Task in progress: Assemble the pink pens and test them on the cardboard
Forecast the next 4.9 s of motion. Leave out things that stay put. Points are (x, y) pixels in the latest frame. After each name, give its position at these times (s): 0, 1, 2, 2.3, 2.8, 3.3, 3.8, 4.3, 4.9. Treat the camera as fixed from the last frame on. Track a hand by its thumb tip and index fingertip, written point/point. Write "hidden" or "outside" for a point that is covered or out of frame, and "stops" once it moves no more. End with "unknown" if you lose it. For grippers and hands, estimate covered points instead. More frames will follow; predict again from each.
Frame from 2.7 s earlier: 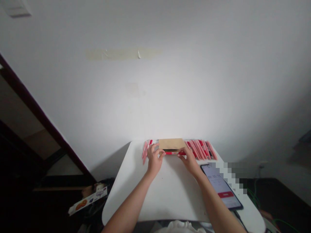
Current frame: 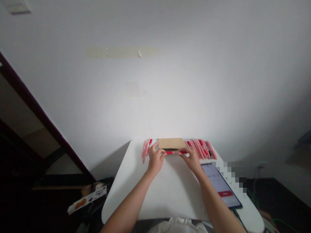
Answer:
pink pen with red grip: (173, 153) (189, 155) (190, 155) (189, 155) (189, 154) (189, 154) (190, 154) (187, 148) (185, 147)
folded brown cardboard: (172, 144) (172, 144) (172, 144) (172, 144) (172, 144) (172, 144) (172, 145) (171, 148) (173, 151)
left hand: (164, 153)/(165, 153) (171, 161)/(173, 153) (172, 162)/(173, 154) (172, 162)/(173, 155) (172, 162)/(173, 155) (171, 160)/(172, 151) (169, 160)/(168, 153) (169, 161)/(168, 156) (170, 166)/(170, 160)
right hand: (179, 152)/(180, 152) (197, 145)/(195, 152) (198, 145)/(196, 153) (198, 145)/(196, 153) (199, 143)/(195, 152) (200, 143)/(195, 151) (189, 146)/(189, 145) (189, 145)/(184, 147) (177, 146)/(177, 145)

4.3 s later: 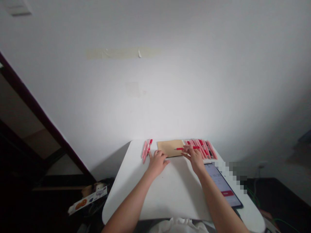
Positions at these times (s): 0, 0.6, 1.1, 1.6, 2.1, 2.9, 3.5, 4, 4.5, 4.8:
pink pen with red grip: (188, 148) (185, 147) (180, 145) (180, 146) (179, 146) (180, 146) (181, 145) (188, 145) (189, 144) (190, 147)
left hand: (169, 161)/(169, 156) (171, 166)/(171, 160) stops
right hand: (190, 145)/(185, 147) (177, 146)/(178, 145) (175, 147)/(174, 150) (173, 148)/(173, 151) (173, 148)/(173, 151) (175, 148)/(175, 151) (176, 147)/(176, 149) (182, 143)/(180, 145) (187, 143)/(186, 141) (200, 141)/(192, 150)

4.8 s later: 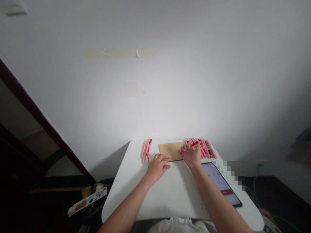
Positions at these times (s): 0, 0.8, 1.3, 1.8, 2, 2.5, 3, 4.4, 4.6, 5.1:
pink pen with red grip: (190, 146) (185, 144) (194, 144) (195, 146) (195, 146) stops
folded brown cardboard: (173, 151) (173, 151) (173, 151) (173, 151) (173, 151) (173, 151) (172, 148) (172, 144) stops
left hand: (170, 166)/(171, 159) (170, 166)/(171, 159) (170, 166)/(171, 159) (170, 167)/(171, 160) (169, 167)/(171, 159) (170, 166)/(170, 159) (168, 163)/(168, 156) (157, 155)/(153, 147) (158, 155)/(154, 147) (152, 154)/(153, 149)
right hand: (199, 141)/(191, 149) (185, 142)/(182, 142) (195, 144)/(194, 142) (200, 144)/(198, 144) (199, 144)/(197, 144) (185, 150)/(182, 148) (179, 154)/(177, 156) (180, 153)/(177, 148) stops

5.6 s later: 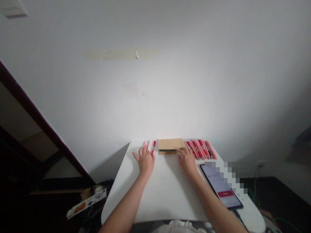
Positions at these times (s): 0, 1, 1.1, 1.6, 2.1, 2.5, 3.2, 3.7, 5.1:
pink pen with red grip: (153, 149) (168, 155) (168, 156) (169, 157) (169, 157) (170, 156) (170, 156) (169, 157) (167, 155)
left hand: (151, 155)/(153, 152) (160, 156)/(161, 156) (161, 156)/(161, 156) (162, 157)/(162, 156) (161, 155)/(161, 158) (162, 157)/(162, 155) (163, 158)/(163, 156) (162, 156)/(162, 158) (159, 154)/(159, 156)
right hand: (179, 154)/(176, 150) (175, 155)/(173, 148) (175, 156)/(172, 150) (173, 158)/(171, 157) (173, 158)/(171, 157) (174, 158)/(172, 157) (175, 157)/(173, 157) (174, 157)/(172, 157) (177, 156)/(175, 155)

